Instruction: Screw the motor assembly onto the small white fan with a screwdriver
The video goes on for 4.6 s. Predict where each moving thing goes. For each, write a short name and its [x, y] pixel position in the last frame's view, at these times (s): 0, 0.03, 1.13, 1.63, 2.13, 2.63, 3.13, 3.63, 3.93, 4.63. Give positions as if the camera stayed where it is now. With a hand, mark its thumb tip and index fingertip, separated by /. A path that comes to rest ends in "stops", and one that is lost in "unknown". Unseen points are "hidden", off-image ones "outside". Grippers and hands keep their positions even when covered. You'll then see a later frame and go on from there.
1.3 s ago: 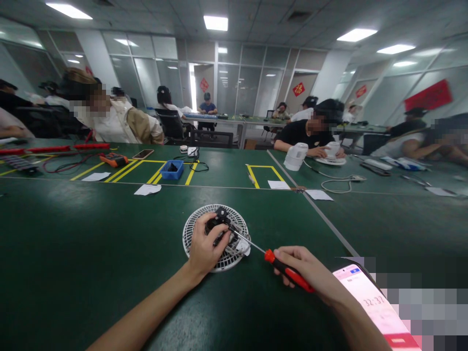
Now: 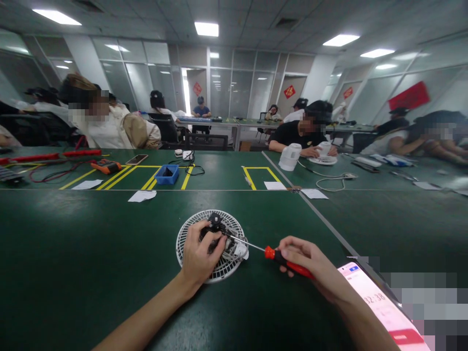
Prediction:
right hand: [279, 249]/[281, 253] [280, 246]/[281, 251] [278, 241]/[271, 249] [275, 257]/[279, 246] [278, 246]/[274, 244] [280, 241]/[272, 249] [279, 254]/[280, 245] [281, 251]/[283, 245] [288, 236]/[275, 242] [287, 238]/[274, 245]

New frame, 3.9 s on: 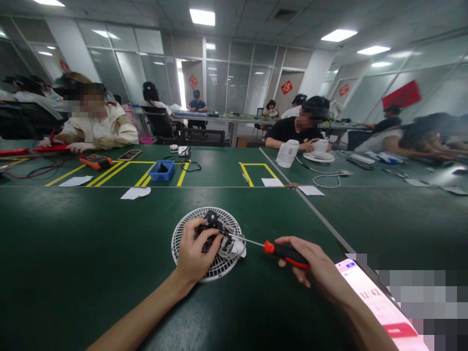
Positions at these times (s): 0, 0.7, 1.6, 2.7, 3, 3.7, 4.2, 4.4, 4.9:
right hand: [288, 234]/[274, 240] [287, 236]/[273, 243] [290, 241]/[279, 240] [285, 239]/[277, 243] [282, 244]/[277, 243] [282, 241]/[273, 240] [285, 237]/[274, 239] [281, 240]/[274, 241] [282, 252]/[285, 244]

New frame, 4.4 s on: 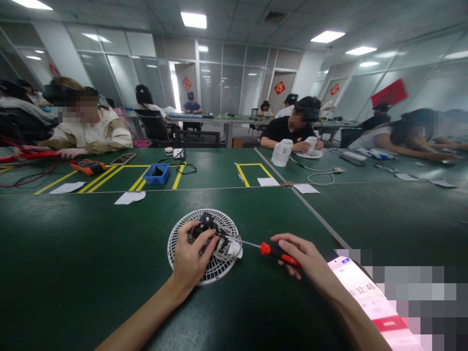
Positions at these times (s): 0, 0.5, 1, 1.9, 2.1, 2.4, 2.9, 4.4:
right hand: [276, 239]/[270, 240] [277, 251]/[280, 243] [278, 241]/[276, 238] [278, 254]/[282, 243] [280, 248]/[276, 238] [279, 245]/[274, 240] [278, 240]/[270, 241] [282, 247]/[281, 237]

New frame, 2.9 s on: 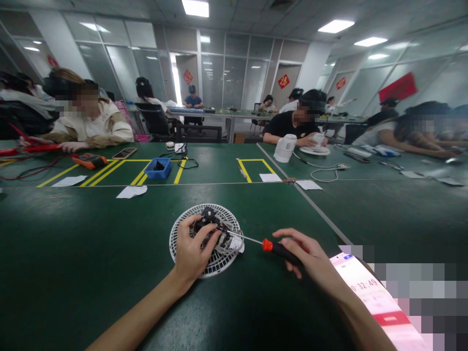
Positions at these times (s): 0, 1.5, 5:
red and black screwdriver: [267, 245] [273, 244] [268, 235]
right hand: [281, 235]/[272, 236] [284, 242]/[284, 232] [263, 242]/[254, 229]

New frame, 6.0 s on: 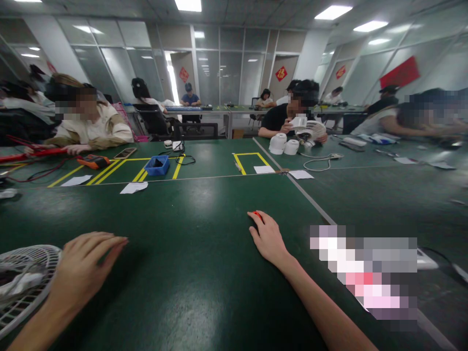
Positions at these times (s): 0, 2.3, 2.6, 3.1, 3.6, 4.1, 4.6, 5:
white fan grille with black motor assembly: [18, 285] hidden [191, 223] [205, 220] stops
red and black screwdriver: [259, 216] [267, 239] stops
right hand: [253, 226]/[248, 214] [226, 240]/[224, 243] [225, 245]/[223, 247] [222, 254]/[221, 258] [223, 252]/[223, 256] [222, 253]/[223, 257] [219, 251]/[222, 257] [231, 242]/[234, 250]

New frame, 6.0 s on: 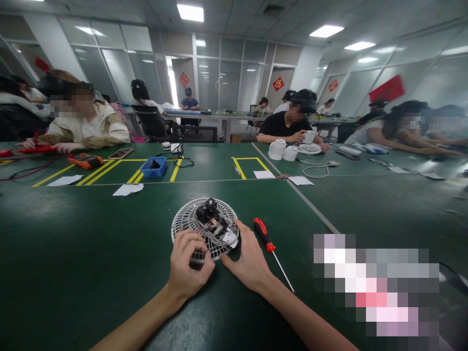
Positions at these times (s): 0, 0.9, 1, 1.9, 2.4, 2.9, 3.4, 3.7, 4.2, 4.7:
red and black screwdriver: [271, 248] [271, 248] [271, 248] [257, 257] [256, 232] [257, 231] [255, 230] [254, 229] [237, 235] [237, 250]
left hand: [206, 249]/[205, 251] [203, 250]/[205, 251] [204, 249]/[206, 250] [209, 248]/[208, 248] [206, 247]/[208, 246] [206, 244]/[207, 242] [203, 243]/[206, 241] [202, 243]/[205, 240] [184, 240]/[189, 234] [184, 240]/[191, 236]
right hand: [224, 253]/[232, 220] [230, 255]/[234, 223] [233, 257]/[234, 222] [257, 235]/[257, 215] [272, 222]/[277, 219] [272, 221]/[280, 219] [270, 220]/[279, 220] [269, 219]/[279, 218] [253, 237]/[259, 227] [250, 252]/[250, 253]

